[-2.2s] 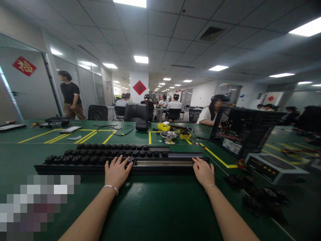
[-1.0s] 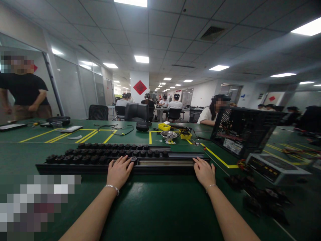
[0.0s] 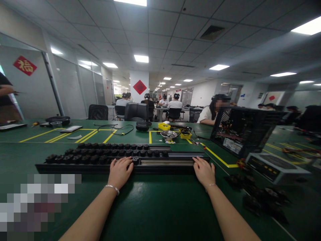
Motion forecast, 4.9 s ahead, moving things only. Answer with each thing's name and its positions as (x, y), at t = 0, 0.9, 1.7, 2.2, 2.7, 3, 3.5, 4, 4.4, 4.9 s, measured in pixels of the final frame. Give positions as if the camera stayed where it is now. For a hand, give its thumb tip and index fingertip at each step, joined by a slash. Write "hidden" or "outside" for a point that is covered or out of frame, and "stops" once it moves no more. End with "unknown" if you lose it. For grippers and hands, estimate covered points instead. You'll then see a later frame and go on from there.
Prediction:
black knob slider: (136, 160) (138, 160) (139, 160) (139, 160) (140, 160) (140, 160) (141, 160) (142, 160) stops

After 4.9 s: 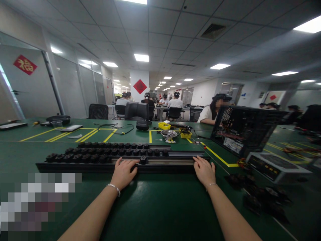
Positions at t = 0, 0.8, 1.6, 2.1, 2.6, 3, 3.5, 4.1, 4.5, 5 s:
black knob slider: (143, 159) (146, 160) (147, 160) (148, 160) (148, 161) (149, 160) (151, 160) (153, 160) stops
right hand: (196, 162)/(193, 158) (153, 174)/(149, 164) (151, 172)/(149, 163) (152, 172)/(150, 163) (153, 171)/(150, 164) (153, 172)/(150, 164) (155, 171)/(153, 164) (157, 171)/(155, 165) stops

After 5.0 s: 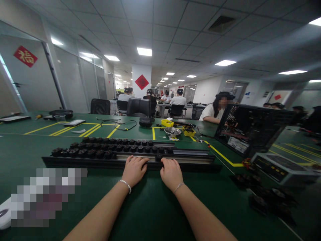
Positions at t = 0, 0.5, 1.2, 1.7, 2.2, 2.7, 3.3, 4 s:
right hand: (164, 168)/(160, 163) (164, 167)/(161, 163) (165, 167)/(162, 163) (166, 166)/(163, 163) (167, 166)/(164, 164) (169, 167)/(165, 163) stops

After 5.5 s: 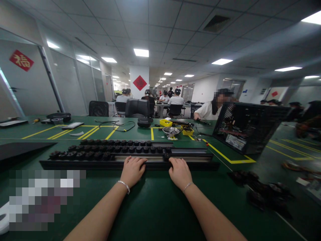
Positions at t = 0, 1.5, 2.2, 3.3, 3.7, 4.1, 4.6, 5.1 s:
black knob slider: (166, 157) (168, 157) (169, 157) (170, 157) (171, 157) (173, 157) stops
right hand: (173, 167)/(169, 162) (174, 167)/(170, 162) (175, 166)/(171, 163) (177, 166)/(173, 162) (177, 166)/(173, 163) (178, 166)/(174, 163) stops

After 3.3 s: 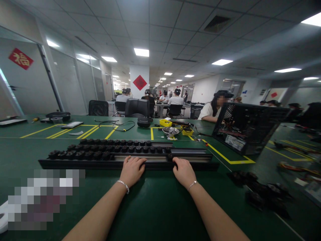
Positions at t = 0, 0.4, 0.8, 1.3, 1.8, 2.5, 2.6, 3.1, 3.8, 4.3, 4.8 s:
black knob slider: (170, 157) (170, 157) (172, 157) (173, 156) (174, 157) (177, 158) (178, 157) (179, 158) (182, 158) stops
right hand: (176, 166)/(172, 163) (176, 166)/(172, 163) (178, 166)/(174, 163) (179, 166)/(175, 163) (180, 165)/(176, 163) (184, 165)/(180, 163) (185, 165)/(181, 164) (186, 165)/(182, 164) (189, 164)/(185, 164) (190, 163)/(187, 164) (192, 163)/(188, 165)

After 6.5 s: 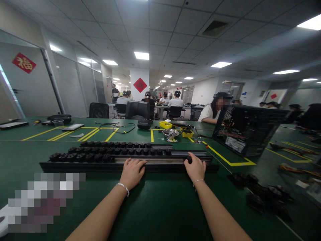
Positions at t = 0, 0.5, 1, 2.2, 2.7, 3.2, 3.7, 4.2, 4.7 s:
black knob slider: (190, 159) (192, 159) (193, 159) (195, 159) (196, 159) (198, 160) (198, 159) stops
right hand: (188, 160)/(188, 154) (189, 160)/(191, 154) (191, 160)/(192, 154) (192, 161)/(194, 155) (194, 161)/(195, 155) (195, 161)/(198, 156) (196, 160)/(198, 155) (196, 160)/(200, 157) (197, 160)/(201, 156)

